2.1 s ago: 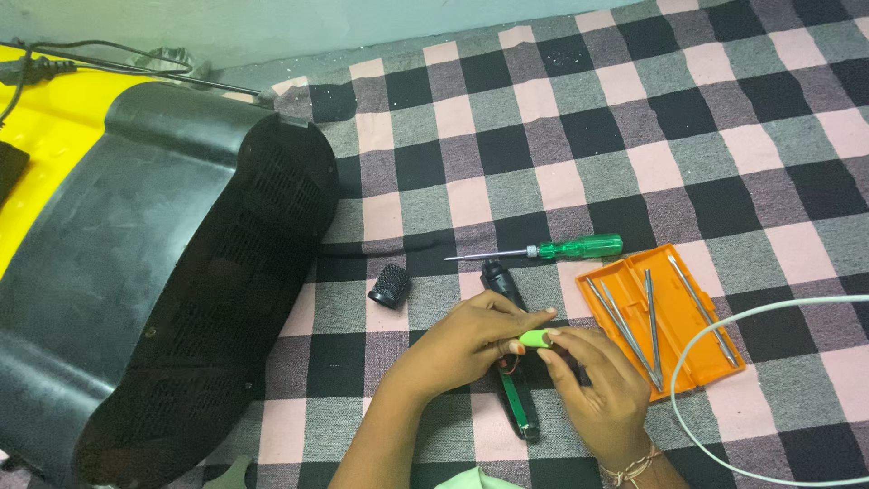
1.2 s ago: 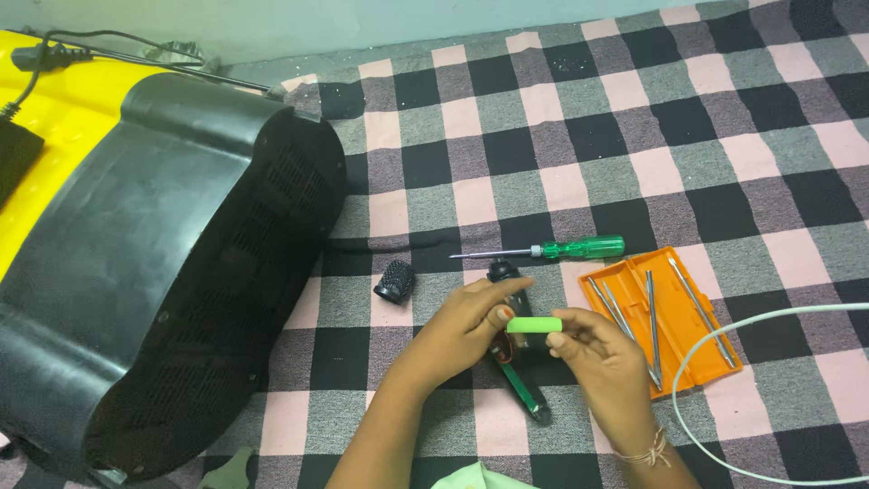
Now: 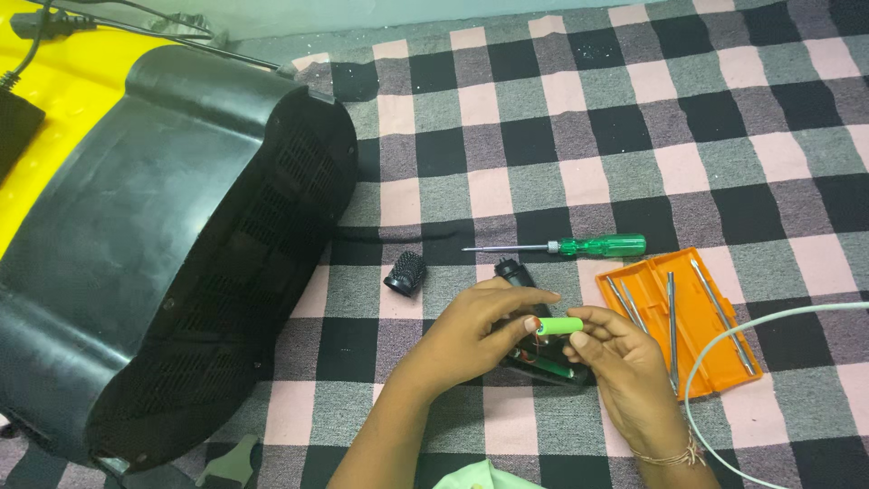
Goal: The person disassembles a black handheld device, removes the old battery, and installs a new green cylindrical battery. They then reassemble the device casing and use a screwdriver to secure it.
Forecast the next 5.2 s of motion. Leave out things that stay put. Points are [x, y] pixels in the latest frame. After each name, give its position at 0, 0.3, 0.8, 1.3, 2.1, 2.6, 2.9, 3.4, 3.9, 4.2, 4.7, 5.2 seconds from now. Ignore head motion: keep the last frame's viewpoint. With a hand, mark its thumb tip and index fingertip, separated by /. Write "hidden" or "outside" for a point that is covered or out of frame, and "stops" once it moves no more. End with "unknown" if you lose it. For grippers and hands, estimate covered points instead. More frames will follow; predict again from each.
green cylindrical battery: [559, 326] [557, 325] [570, 316] [599, 315] [543, 370] [523, 353] [513, 371] [514, 365] [517, 365] stops
black handheld device body with green circuit board: [539, 363] [539, 363] [539, 363] [568, 322] [557, 300] [556, 312] [553, 339] [552, 332] [551, 325] [551, 327] [559, 335] [556, 332]
left hand: [537, 324]/[555, 299] [535, 322]/[554, 300] [511, 284]/[525, 274] [558, 337]/[551, 297] [534, 312]/[528, 269] [517, 311]/[530, 277] [512, 319]/[550, 293] [517, 333]/[550, 291] [519, 326]/[538, 291] [523, 323]/[539, 292] [521, 330]/[545, 312] [524, 329]/[548, 303]
right hand: [579, 338]/[571, 313] [579, 338]/[572, 316] [588, 332]/[585, 313] [617, 333]/[618, 311] [561, 378]/[571, 387] [580, 380]/[575, 394] [595, 381]/[620, 386] [601, 373]/[597, 363] [595, 369]/[570, 337] [596, 373]/[570, 333] [596, 363]/[606, 345] [595, 363]/[605, 343]

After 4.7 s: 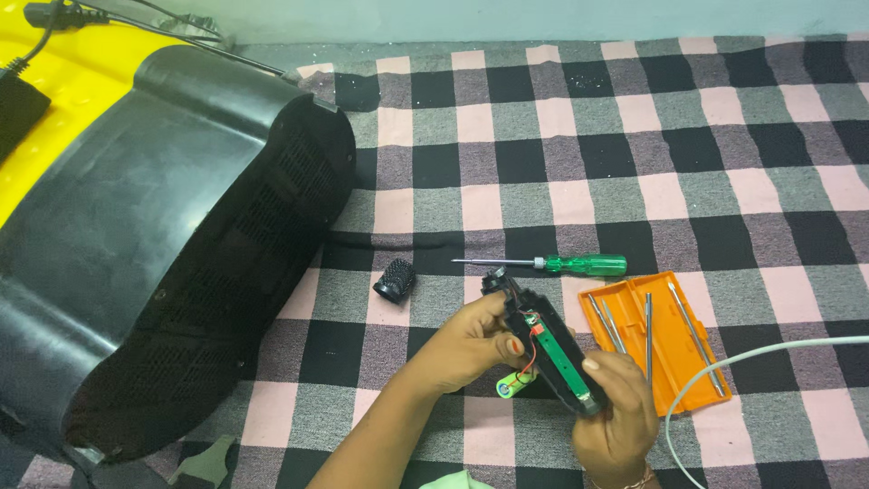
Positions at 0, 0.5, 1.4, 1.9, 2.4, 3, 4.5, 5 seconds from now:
green cylindrical battery: [515, 383] [512, 381] [515, 371] [512, 367] [539, 375] [536, 383] hidden [562, 383]
black handheld device body with green circuit board: [550, 349] [549, 348] [544, 337] [547, 335] [550, 331] [551, 349] [553, 356] [553, 346]
left hand: [514, 343]/[537, 327] [516, 342]/[540, 318] [523, 324]/[540, 300] [522, 326]/[531, 314] [539, 352]/[544, 313] [528, 366]/[551, 332] [550, 388]/[545, 340] [558, 370]/[545, 328]
right hand: [584, 380]/[594, 363] [583, 380]/[594, 360] [583, 372]/[588, 351] [584, 373]/[589, 345] [553, 379]/[572, 335] [545, 386]/[566, 356] [560, 370]/[571, 358] [570, 356]/[584, 348]

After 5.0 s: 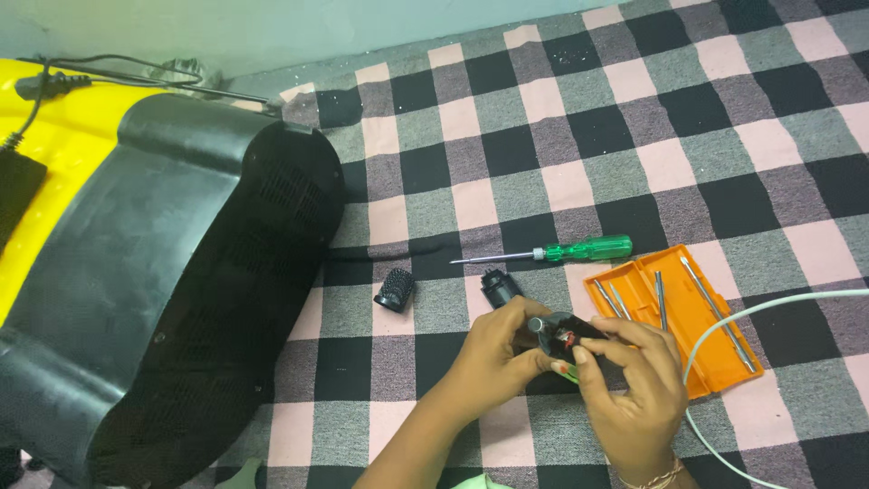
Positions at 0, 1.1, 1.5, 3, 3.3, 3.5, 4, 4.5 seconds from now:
green cylindrical battery: [572, 376] hidden hidden hidden hidden hidden hidden [593, 391]
black handheld device body with green circuit board: [563, 337] [577, 341] [582, 348] [576, 348] [573, 353] [573, 352] [574, 353] [561, 341]
left hand: [565, 363]/[550, 319] [566, 369]/[569, 342] [574, 374]/[564, 349] [572, 374]/[556, 353] [570, 376]/[551, 353] [568, 373]/[549, 356] [567, 373]/[552, 358] [577, 375]/[528, 324]
right hand: [575, 348]/[587, 338] [571, 368]/[580, 357] [570, 376]/[584, 367] [567, 377]/[581, 377] [561, 379]/[576, 380] [561, 378]/[575, 378] [565, 382]/[576, 380] [567, 386]/[574, 355]

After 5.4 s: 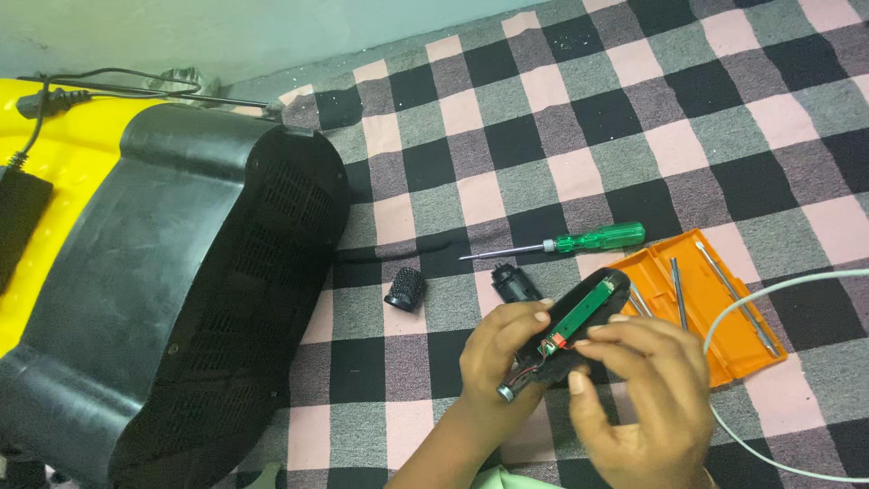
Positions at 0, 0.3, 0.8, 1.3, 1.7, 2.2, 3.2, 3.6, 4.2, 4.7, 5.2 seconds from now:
green cylindrical battery: [609, 371] [611, 366] [599, 370] [588, 373] [595, 391] [592, 386] [623, 413] [613, 411] [610, 410] [607, 409] [558, 387]
black handheld device body with green circuit board: [570, 330] [580, 332] [578, 331] [583, 329] [587, 347] [590, 349] [606, 360] [608, 366] [599, 360] [584, 355] [591, 345]
left hand: [574, 359]/[541, 318] [572, 357]/[562, 329] [567, 366]/[560, 333] [579, 359]/[552, 294] [590, 366]/[578, 321] [590, 368]/[592, 326] [586, 376]/[562, 338] [592, 381]/[560, 341] [584, 377]/[567, 334] [573, 364]/[571, 329] [547, 345]/[547, 287]
right hand: [578, 372]/[589, 347] [584, 360]/[588, 348] [574, 357]/[582, 352] [591, 358]/[600, 343] [606, 365]/[618, 347] [609, 365]/[625, 345] [581, 398]/[581, 385] [574, 402]/[577, 390] [575, 403]/[581, 378] [586, 387]/[596, 361] [644, 388]/[687, 354]

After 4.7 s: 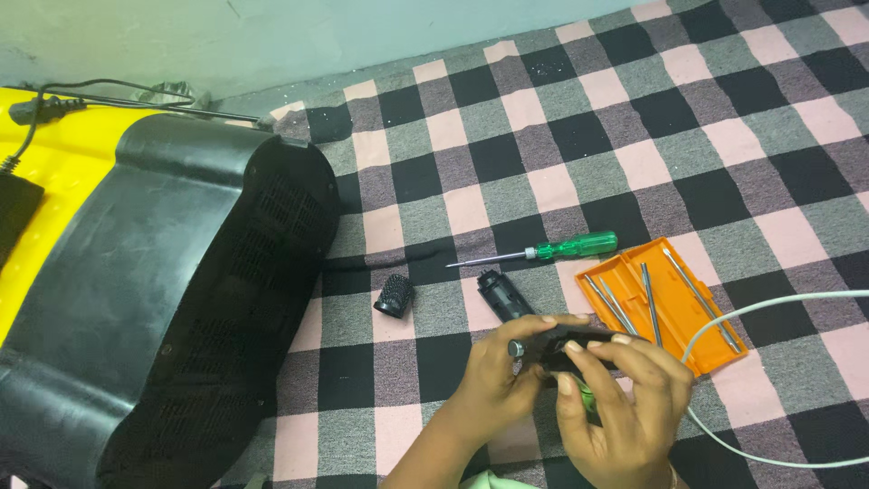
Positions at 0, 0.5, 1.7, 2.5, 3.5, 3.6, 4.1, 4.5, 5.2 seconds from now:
green cylindrical battery: [585, 395] [541, 378] [539, 396] [538, 392] [550, 359] [549, 352] [558, 324] [553, 321] [559, 327]
black handheld device body with green circuit board: [563, 348] [569, 338] [565, 345] [559, 341] [555, 314] [556, 308] [567, 271] [556, 278] [560, 280]
left hand: [553, 357]/[550, 321] [529, 339]/[528, 287] [530, 364]/[513, 300] [534, 359]/[518, 289] [537, 330]/[520, 275] [536, 321]/[521, 272] [546, 288]/[531, 234] [535, 290]/[525, 253] [540, 296]/[525, 256]
right hand: [566, 378]/[575, 353] [618, 375]/[654, 342] [628, 393]/[661, 347] [602, 386]/[647, 343] [594, 355]/[632, 318] [595, 340]/[624, 308] [617, 305]/[610, 287] [619, 305]/[606, 290] [607, 314]/[624, 279]

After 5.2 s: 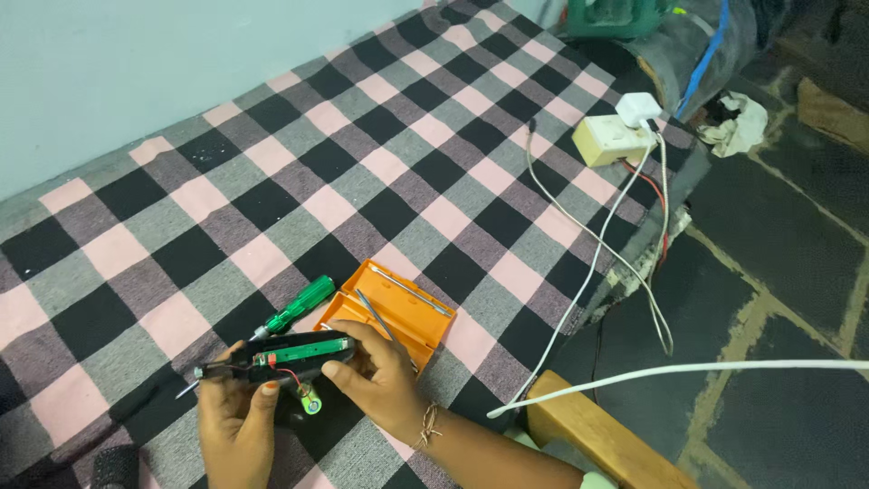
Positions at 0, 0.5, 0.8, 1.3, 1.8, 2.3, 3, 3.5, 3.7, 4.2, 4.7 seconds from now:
green cylindrical battery: [308, 398] [305, 395] [286, 414] [299, 411] [294, 409] [296, 406] [295, 405] [296, 404] [294, 405] [285, 405] [284, 424]
black handheld device body with green circuit board: [280, 357] [287, 360] [282, 371] [284, 364] [281, 369] [280, 366] [281, 363] [277, 362] [277, 364] [275, 362] [288, 375]
left hand: [273, 381]/[243, 349] [274, 384]/[247, 358] [257, 399]/[237, 352] [268, 388]/[247, 342] [272, 387]/[242, 337] [276, 380]/[242, 340] [279, 380]/[244, 342] [277, 381]/[242, 343] [277, 381]/[242, 343] [267, 376]/[224, 342] [278, 387]/[251, 339]
right hand: [326, 368]/[330, 326] [319, 378]/[322, 333] [317, 390]/[323, 345] [318, 387]/[323, 358] [311, 394]/[311, 357] [311, 393]/[306, 355] [312, 395]/[308, 354] [312, 394]/[304, 363] [312, 396]/[309, 356] [308, 394]/[305, 354] [325, 379]/[321, 327]

